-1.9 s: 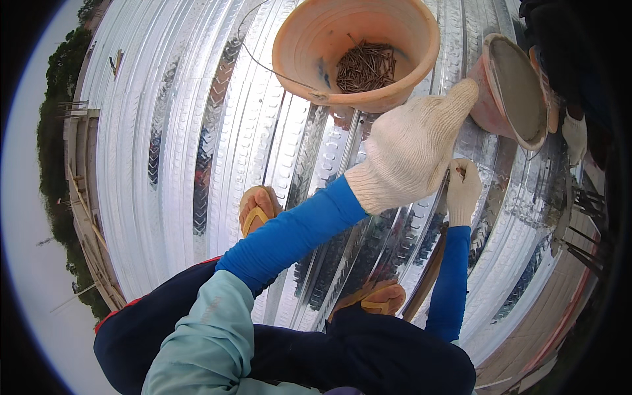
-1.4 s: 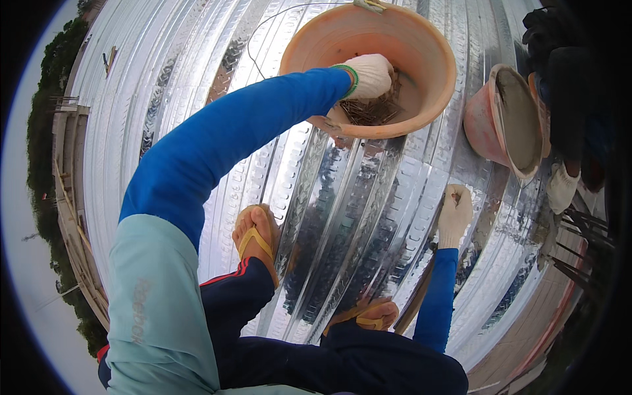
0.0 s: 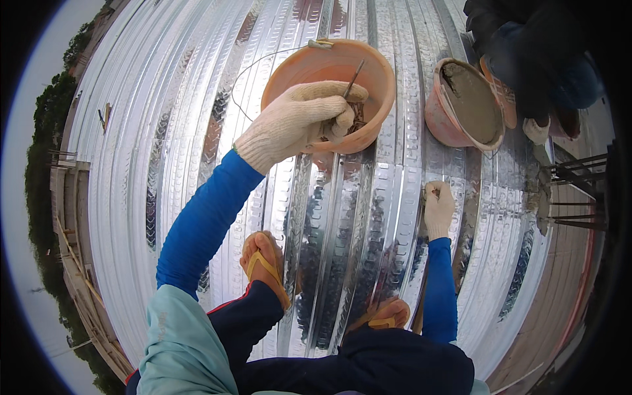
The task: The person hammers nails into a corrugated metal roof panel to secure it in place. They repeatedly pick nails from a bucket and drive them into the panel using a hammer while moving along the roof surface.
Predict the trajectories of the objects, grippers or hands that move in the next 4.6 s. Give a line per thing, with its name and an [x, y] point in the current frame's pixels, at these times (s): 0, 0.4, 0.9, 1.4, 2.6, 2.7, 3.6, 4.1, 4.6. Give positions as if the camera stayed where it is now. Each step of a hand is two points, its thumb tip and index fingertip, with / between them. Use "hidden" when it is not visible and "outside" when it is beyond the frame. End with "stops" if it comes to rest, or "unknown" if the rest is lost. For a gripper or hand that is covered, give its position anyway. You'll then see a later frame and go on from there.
wooden-handled hammer: [420, 311] [420, 311] [420, 311] [443, 262] [457, 231] [457, 230] [464, 226] [476, 225] [481, 231]
long rusty nail: [352, 82] [406, 126] [435, 179] [435, 179] [434, 186] stops
left hand: [344, 98]/[357, 95] [390, 138]/[402, 119] [431, 183]/[432, 179] [433, 181]/[435, 171] [433, 190]/[435, 176] [434, 191]/[436, 177] [433, 185]/[433, 182] stops
right hand: [430, 188]/[432, 186] [432, 194]/[433, 191] [454, 196]/[459, 192] [419, 282]/[435, 274] [437, 238]/[450, 224] [439, 238]/[452, 224] [440, 236]/[453, 223] [448, 240]/[460, 227] [445, 237]/[455, 229]

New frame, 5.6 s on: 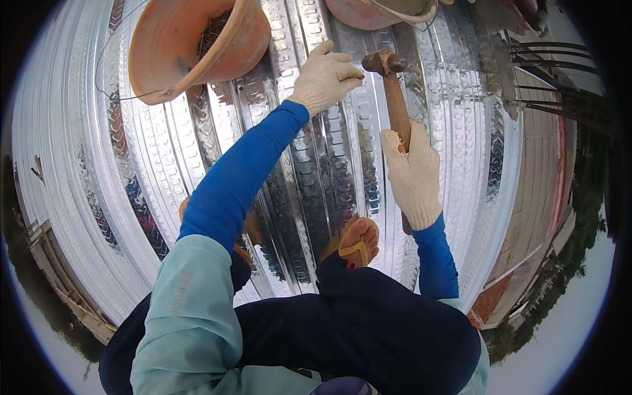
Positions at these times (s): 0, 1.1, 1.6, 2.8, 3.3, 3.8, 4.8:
wooden-handled hammer: [398, 117] [393, 165] [398, 170] [408, 154] stops
right hand: [391, 134]/[406, 126] [379, 176]/[383, 175] [387, 174]/[389, 175] [397, 160]/[392, 159] [398, 159]/[393, 158] [400, 158]/[394, 159] [403, 153]/[398, 155]

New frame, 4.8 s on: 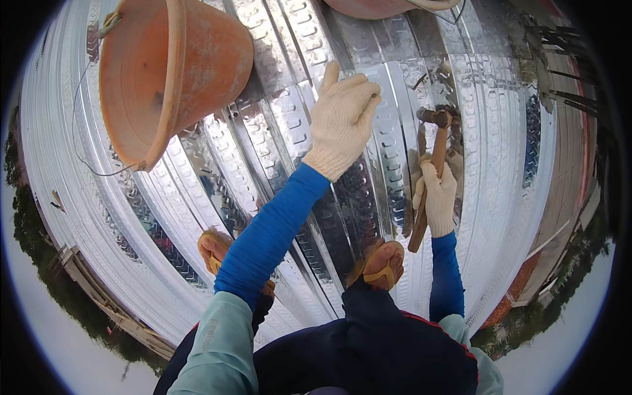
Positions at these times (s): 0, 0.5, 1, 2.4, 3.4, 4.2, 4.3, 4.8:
wooden-handled hammer: [436, 170] [438, 166] [438, 168] [433, 184] [433, 184] [433, 184] [428, 174] [424, 167]
left hand: [377, 97]/[380, 91] [379, 101]/[377, 99] [387, 102]/[383, 94] [374, 132]/[326, 96] [367, 131]/[320, 97] [406, 102]/[400, 94] [405, 91]/[395, 83] [408, 85]/[402, 83]
right hand: [428, 163]/[423, 164] [431, 161]/[425, 161] [433, 158]/[427, 158] [404, 100]/[415, 96] [198, 18]/outside [436, 160]/[445, 162] [421, 165]/[433, 165] [413, 168]/[425, 169]

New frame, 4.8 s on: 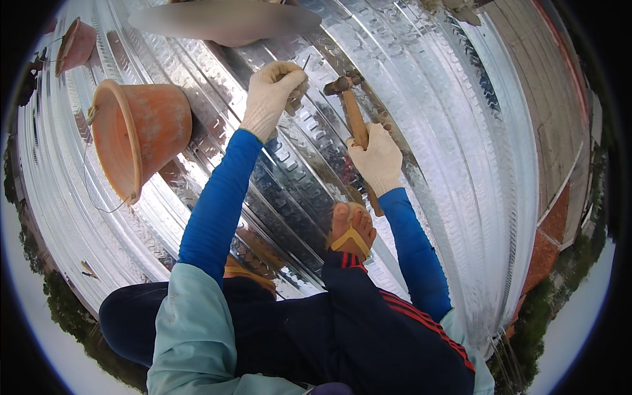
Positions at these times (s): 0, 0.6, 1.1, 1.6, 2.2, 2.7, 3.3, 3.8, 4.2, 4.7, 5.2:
wooden-handled hammer: [359, 133] [358, 134] [353, 131] [351, 136] [363, 134] [363, 133] [352, 131] [328, 122] [315, 121] [299, 111] [294, 109]
long rusty nail: [305, 63] hidden hidden hidden hidden hidden hidden [281, 94] stops
left hand: [301, 73]/[301, 73] [279, 86]/[284, 76] [268, 88]/[270, 81] [264, 92]/[265, 85] [271, 94]/[272, 88] [273, 90]/[274, 86] [275, 92]/[277, 85] [277, 93]/[272, 75] [274, 97]/[267, 72] [247, 102]/[234, 77] [247, 100]/[239, 77]
right hand: [353, 139]/[367, 136] [352, 136]/[366, 134] [347, 141]/[360, 139] [347, 148]/[359, 144] [355, 145]/[368, 135] [356, 143]/[369, 131] [349, 146]/[362, 135] [330, 140]/[335, 108] [324, 137]/[328, 103] [313, 131]/[316, 93] [311, 131]/[315, 91]

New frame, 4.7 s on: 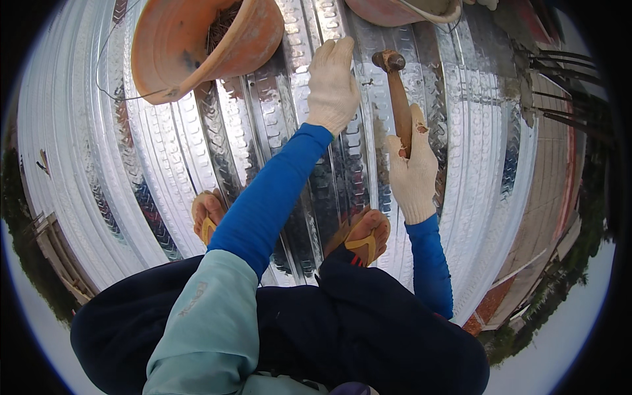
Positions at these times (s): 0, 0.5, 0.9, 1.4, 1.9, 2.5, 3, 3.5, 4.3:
wooden-handled hammer: [402, 117] [404, 114] [433, 124] [434, 131] [426, 128] [396, 124] [386, 124] stops
left hand: [343, 72]/[350, 43] [344, 71]/[354, 47] [345, 72]/[353, 50] [344, 70]/[354, 50] [344, 72]/[354, 61] stops
right hand: [393, 138]/[412, 108] [394, 138]/[415, 107] [399, 142]/[423, 111] [403, 146]/[423, 118] [397, 141]/[415, 117] [392, 139]/[406, 118] [381, 140]/[397, 117] [384, 146]/[401, 125] [380, 136]/[398, 117]

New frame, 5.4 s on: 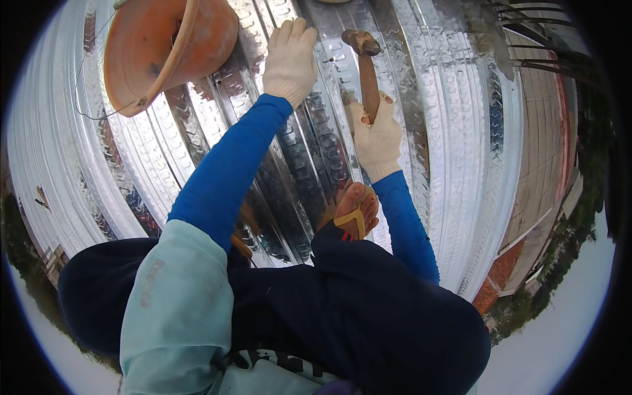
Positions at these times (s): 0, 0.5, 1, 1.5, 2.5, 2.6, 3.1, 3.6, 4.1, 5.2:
wooden-handled hammer: [369, 94] [347, 94] [350, 86] [362, 91] [399, 120] [402, 116] [402, 117] [401, 121] [396, 118] [392, 117]
left hand: [305, 52]/[310, 42] [304, 54]/[307, 45] [308, 53]/[311, 43] [311, 52]/[313, 42] [288, 81]/[291, 78] [248, 58]/[258, 52] [184, 27]/[195, 22] [201, 15]/[204, 15] [201, 28]/[210, 24] [179, 29]/[183, 25]
right hand: [354, 106]/[369, 96] [348, 108]/[360, 107] [350, 102]/[364, 104] [355, 107]/[370, 105] [386, 119]/[394, 125] [389, 118]/[398, 125] [389, 120]/[403, 128] [385, 122]/[401, 128] [381, 121]/[399, 127] [377, 120]/[395, 127]

